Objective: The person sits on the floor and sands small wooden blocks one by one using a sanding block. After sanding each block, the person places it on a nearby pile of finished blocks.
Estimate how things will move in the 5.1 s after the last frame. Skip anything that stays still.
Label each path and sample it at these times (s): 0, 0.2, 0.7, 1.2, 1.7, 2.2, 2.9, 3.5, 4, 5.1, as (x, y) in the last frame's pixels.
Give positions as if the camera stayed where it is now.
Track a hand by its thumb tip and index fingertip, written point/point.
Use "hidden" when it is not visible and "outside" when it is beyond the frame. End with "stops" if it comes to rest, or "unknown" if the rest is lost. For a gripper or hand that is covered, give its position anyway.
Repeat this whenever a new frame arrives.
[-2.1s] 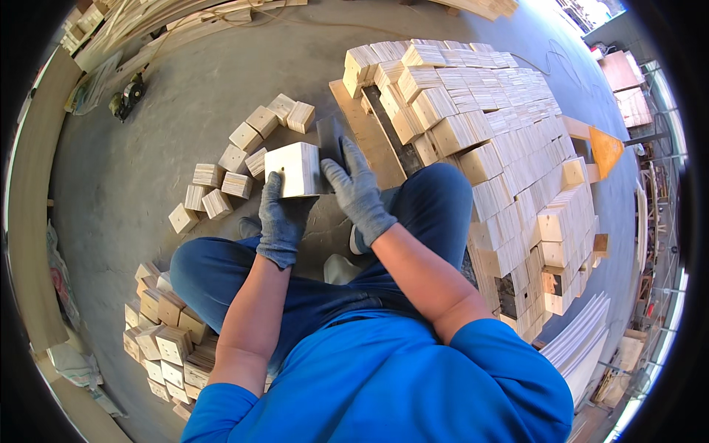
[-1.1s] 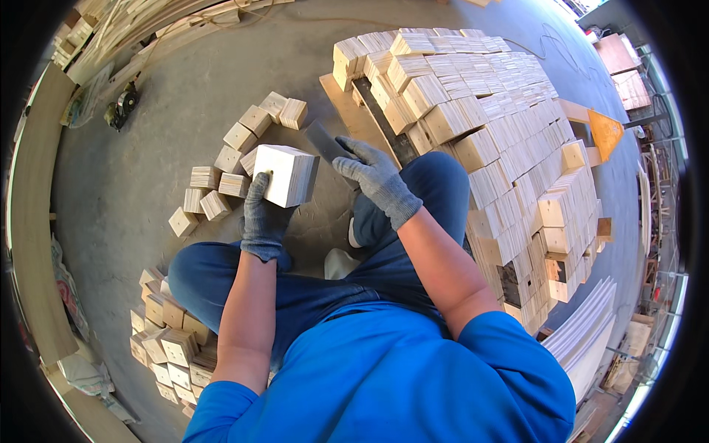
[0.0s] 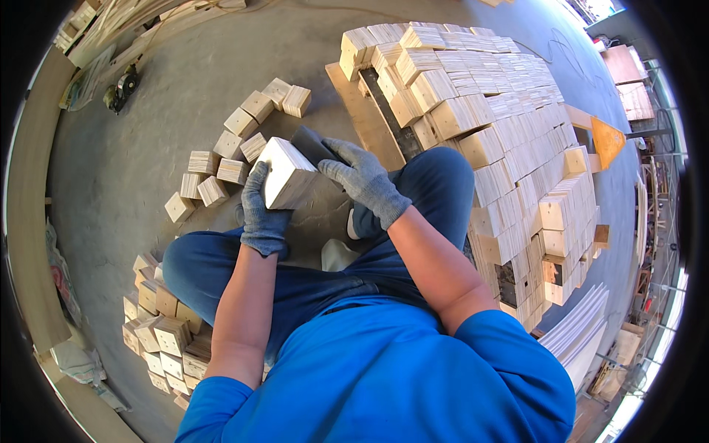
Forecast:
dark sanding block: (314, 148) (287, 146) (326, 143) (301, 133) (314, 152) (327, 167) (319, 150) (308, 137) (311, 141) (350, 147)
plywood block with a hole: (286, 174) (283, 179) (277, 170) (288, 174) (280, 173) (286, 170) (288, 173) (290, 176) (291, 176) (305, 179)
left hand: (262, 163)/(278, 152) (259, 164)/(278, 152) (249, 163)/(265, 148) (272, 167)/(280, 159) (261, 165)/(271, 154) (259, 163)/(272, 152) (273, 167)/(276, 154) (276, 169)/(281, 155) (277, 170)/(284, 160) (314, 192)/(281, 141)
right hand: (319, 168)/(325, 145) (299, 171)/(304, 138) (334, 164)/(339, 143) (308, 151)/(316, 131) (320, 174)/(330, 146) (334, 188)/(338, 164) (329, 170)/(334, 147) (317, 157)/(323, 136) (321, 165)/(329, 139) (357, 162)/(357, 149)

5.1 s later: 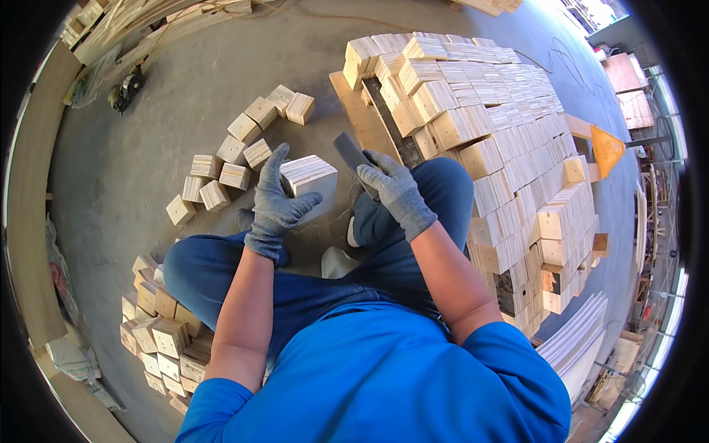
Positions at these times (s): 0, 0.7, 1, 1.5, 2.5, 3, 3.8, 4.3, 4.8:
dark sanding block: (353, 156) (306, 154) (350, 171) (348, 131) (309, 164) (333, 167) (339, 191) (348, 212) (345, 206)
plywood block with a hole: (309, 186) (314, 191) (306, 184) (321, 191) (320, 200) (316, 200) (302, 184) (315, 184) (319, 169)
left hand: (317, 199)/(286, 148) (334, 208)/(299, 152) (317, 198)/(273, 143) (327, 207)/(284, 144) (325, 204)/(273, 139) (321, 210)/(270, 143) (308, 184)/(261, 147) (283, 180)/(278, 154) (330, 200)/(279, 150)
right hand: (361, 170)/(361, 158) (315, 176)/(321, 151) (360, 190)/(365, 169) (351, 152)/(359, 128) (318, 186)/(322, 154) (349, 186)/(346, 158) (343, 184)/(339, 176) (352, 186)/(338, 184) (353, 180)/(340, 176)

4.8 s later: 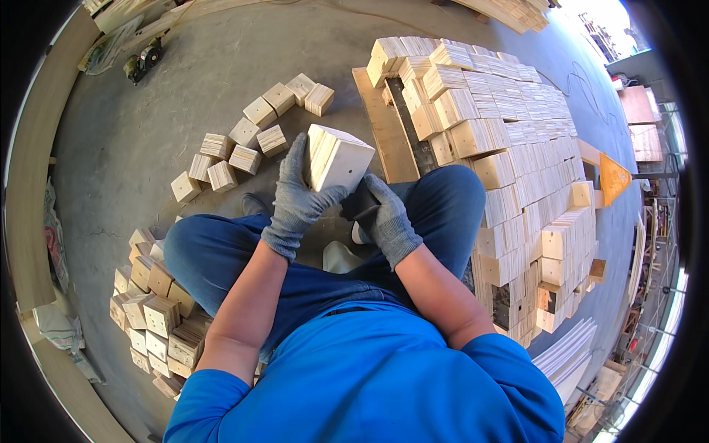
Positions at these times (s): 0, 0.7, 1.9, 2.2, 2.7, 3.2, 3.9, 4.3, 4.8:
dark sanding block: (358, 202) (355, 146) (325, 152) (359, 142) (366, 143) (380, 134) (384, 163) (320, 154) (342, 158)
plywood block with a hole: (338, 161) (320, 170) (299, 168) (317, 175) (314, 172) (312, 169) (321, 183) (331, 202) (328, 194)
left hand: (346, 193)/(299, 137) (291, 154)/(305, 148) (290, 153)/(307, 149) (296, 162)/(316, 153) (296, 160)/(313, 155) (285, 157)/(309, 150) (312, 179)/(318, 158) (331, 190)/(331, 166) (333, 189)/(327, 153)
right hand: (369, 176)/(355, 171) (351, 174)/(368, 143) (327, 190)/(342, 150) (351, 157)/(362, 140) (358, 187)/(377, 147) (374, 161)/(394, 133) (399, 191)/(399, 157) (339, 179)/(335, 142) (358, 182)/(359, 151)

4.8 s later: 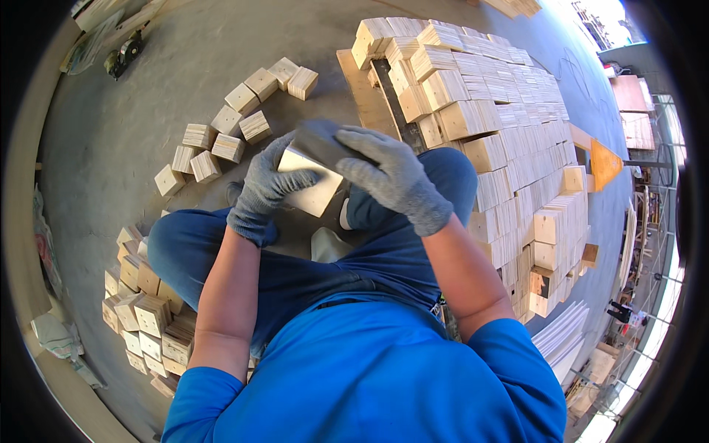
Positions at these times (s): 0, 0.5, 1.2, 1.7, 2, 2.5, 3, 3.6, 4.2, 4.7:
dark sanding block: (325, 144) (354, 146) (348, 124) (390, 82) (482, 92) (475, 114) (483, 124) stops
plywood block with a hole: (311, 182) (316, 174) (310, 164) (304, 163) (279, 146) (282, 147) (321, 140) (430, 110) (572, 169) (570, 175)
left hand: (317, 177)/(309, 139) (319, 182)/(300, 136) (317, 173)/(291, 125) (309, 166)/(284, 131) (259, 136)/(265, 130) (261, 135)/(274, 130) (300, 127)/(312, 121) (309, 116)/(326, 100) (286, 191)/(277, 176) (286, 195)/(278, 180)
right hand: (342, 168)/(342, 136) (365, 171)/(370, 142) (360, 148)/(364, 120) (401, 109)/(406, 85) (473, 107)/(495, 95) (465, 136)/(481, 114) (364, 162)/(396, 118) (429, 134)/(443, 93) (568, 174)/(586, 162) (565, 184)/(582, 170)

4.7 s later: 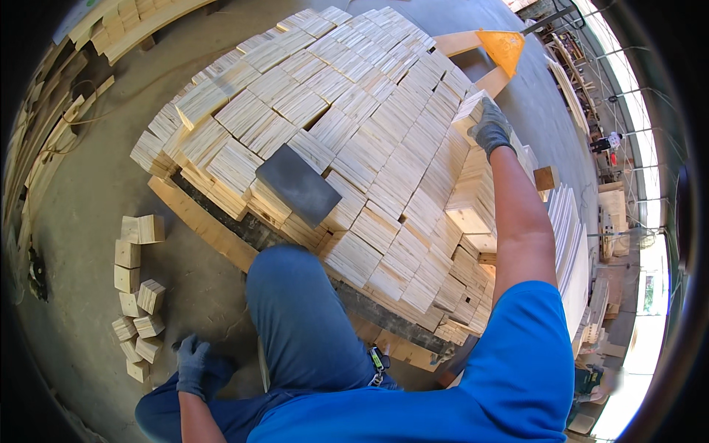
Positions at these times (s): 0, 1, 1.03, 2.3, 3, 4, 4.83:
dark sanding block: (298, 185) (298, 185) (298, 185) (298, 185) (298, 185) (315, 187) (235, 195)
plywood block with a hole: (152, 228) (152, 228) (152, 228) (152, 228) (156, 229) (138, 298) (148, 373)
left hand: (206, 347)/(194, 334) (209, 351)/(195, 339) (210, 352)/(196, 340) (168, 310)/(140, 298) (163, 239)/(139, 229) (129, 318)/(137, 303) (160, 404)/(147, 361)
right hand: (472, 130)/(485, 97) (388, 161)/(391, 131) (383, 164)/(385, 134) (183, 286)/(174, 255) (172, 314)/(164, 281) (240, 210)/(259, 143) (235, 261)/(241, 191)

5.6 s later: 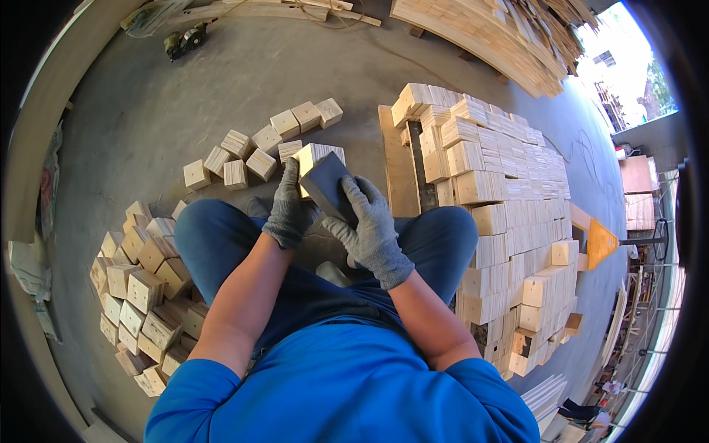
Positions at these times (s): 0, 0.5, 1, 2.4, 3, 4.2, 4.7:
dark sanding block: (331, 188) (338, 164) (363, 140) (340, 198) (385, 175) (382, 187) (388, 174)
plywood block with a hole: (318, 165) (316, 170) (334, 176) (328, 172) (338, 197) (344, 204) (337, 193)
left hand: (292, 160)/(317, 157) (294, 159)/(322, 155) (302, 159)/(330, 158) (301, 163)/(328, 164) (316, 168)/(333, 174) (325, 177)/(339, 179) (318, 170)/(330, 167)
right hand: (328, 221)/(347, 178) (335, 191)/(359, 153) (354, 162)/(378, 136) (340, 232)/(360, 191) (392, 198)/(398, 164) (385, 193)/(386, 182) (395, 184)/(397, 176)

